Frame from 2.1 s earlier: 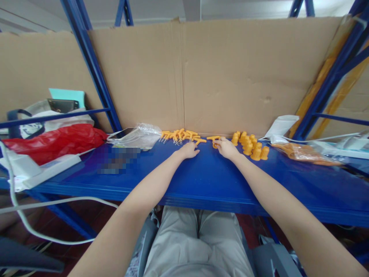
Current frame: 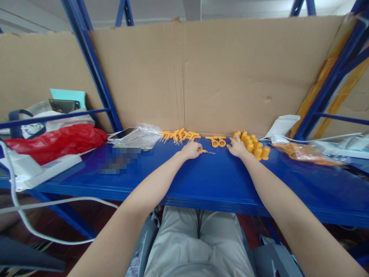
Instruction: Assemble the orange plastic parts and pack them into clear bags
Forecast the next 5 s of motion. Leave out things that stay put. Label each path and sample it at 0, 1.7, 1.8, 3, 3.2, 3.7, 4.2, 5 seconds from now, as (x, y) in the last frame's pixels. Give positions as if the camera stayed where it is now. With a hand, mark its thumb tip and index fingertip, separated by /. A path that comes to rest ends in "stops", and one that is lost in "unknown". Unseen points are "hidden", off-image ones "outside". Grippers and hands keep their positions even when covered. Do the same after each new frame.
orange T-handle corkscrew: (202, 151) (201, 150) (201, 150) (200, 146) (200, 146) (201, 143) stops
orange plastic sleeve: (234, 140) (229, 143) (228, 143) (220, 143) (217, 144) stops
left hand: (202, 151)/(201, 151) (196, 150)/(198, 145) (195, 152)/(198, 148) (195, 150)/(197, 146) (196, 149)/(197, 145) (197, 147)/(200, 141) stops
right hand: (227, 144)/(228, 138) (225, 147)/(226, 145) (225, 148)/(226, 147) (224, 143)/(219, 139) (219, 145)/(214, 141) (214, 146)/(209, 140) (215, 147)/(213, 140) (215, 143)/(216, 142)

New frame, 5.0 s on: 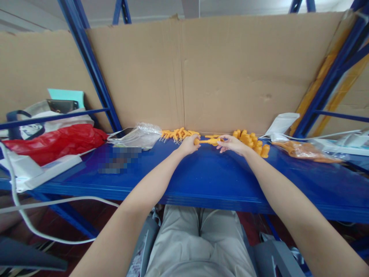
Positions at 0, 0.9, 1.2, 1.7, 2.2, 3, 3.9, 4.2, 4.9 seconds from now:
right hand: (215, 142)/(215, 140) (217, 134)/(218, 144) (216, 140)/(215, 139) (216, 140)/(218, 146) (216, 138)/(215, 141) (215, 139)/(215, 144) (214, 138)/(215, 146) (214, 143)/(212, 139) (212, 144)/(212, 140)

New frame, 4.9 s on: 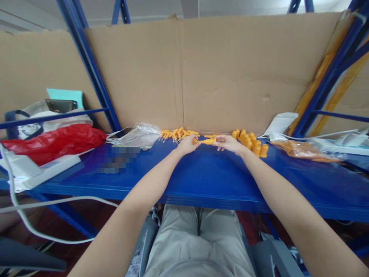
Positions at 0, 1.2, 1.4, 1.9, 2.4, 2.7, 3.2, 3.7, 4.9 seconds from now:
orange T-handle corkscrew: hidden (192, 135) (192, 135) (196, 137) (201, 140) (201, 141) (201, 141) (201, 141) (202, 147)
left hand: (199, 143)/(198, 139) (196, 148)/(196, 147) (197, 147)/(197, 143) (199, 147)/(202, 145) (197, 144)/(203, 144) (193, 146)/(194, 144) (191, 144)/(188, 139) (191, 144)/(189, 136) (206, 149)/(207, 145)
right hand: (211, 143)/(211, 140) (216, 145)/(213, 133) (216, 146)/(215, 132) (217, 146)/(220, 142) (216, 147)/(219, 144) (216, 147)/(219, 145) (216, 147)/(218, 144) (216, 147)/(218, 144) (218, 146)/(219, 133)

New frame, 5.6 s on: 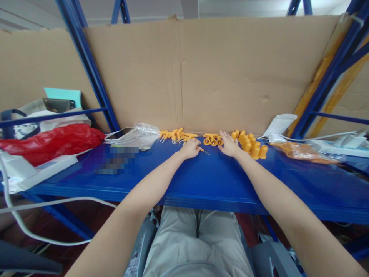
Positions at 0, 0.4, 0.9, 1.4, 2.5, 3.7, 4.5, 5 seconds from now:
orange plastic sleeve: hidden hidden hidden hidden hidden (237, 134) (236, 135) (228, 142)
right hand: (218, 145)/(218, 132) (219, 145)/(214, 142) stops

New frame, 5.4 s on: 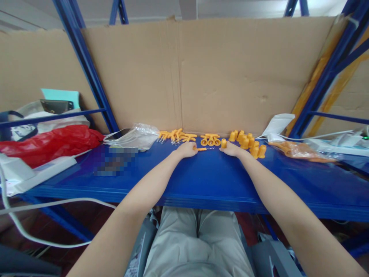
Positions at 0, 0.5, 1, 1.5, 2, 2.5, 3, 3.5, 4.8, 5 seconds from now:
orange T-handle corkscrew: (201, 149) (200, 148) (200, 146) (200, 146) (199, 145) stops
orange plastic sleeve: (224, 144) (222, 144) (221, 143) (220, 142) (213, 142) (212, 142) stops
left hand: (196, 150)/(196, 151) (196, 150)/(195, 151) (197, 148)/(195, 146) (197, 148)/(195, 145) (197, 146)/(197, 142) (196, 144)/(197, 140) (196, 145)/(197, 141) (197, 145)/(197, 141) (200, 144)/(197, 141) (200, 144)/(197, 141)
right hand: (220, 149)/(221, 146) (225, 147)/(223, 143) (224, 145)/(222, 140) (221, 145)/(219, 139) (214, 146)/(212, 136) (213, 138)/(214, 142) (213, 137)/(214, 144) (212, 137)/(213, 145) (212, 137)/(211, 143) (212, 143)/(211, 139)

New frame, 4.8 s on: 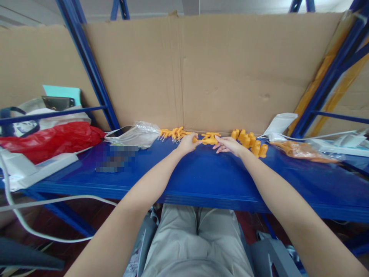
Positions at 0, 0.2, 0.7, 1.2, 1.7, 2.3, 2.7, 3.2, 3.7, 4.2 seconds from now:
orange T-handle corkscrew: (198, 141) (198, 141) (198, 141) (198, 141) (198, 141) (215, 126) (223, 134) stops
orange plastic sleeve: (210, 141) (210, 141) (210, 141) (210, 141) (210, 140) (228, 128) (224, 140) stops
left hand: (201, 142)/(198, 139) (201, 142)/(198, 139) (201, 143)/(198, 140) (201, 142)/(198, 139) (200, 141)/(198, 139) (200, 145)/(200, 135) (200, 148)/(200, 142) (192, 146)/(191, 143) (189, 143)/(192, 144) (191, 134)/(194, 136)
right hand: (213, 136)/(212, 141) (213, 141)/(212, 138) (214, 134)/(216, 145) (214, 138)/(212, 137) (213, 140)/(213, 137) (224, 132)/(225, 124) (224, 142)/(218, 137) (224, 145)/(216, 136) stops

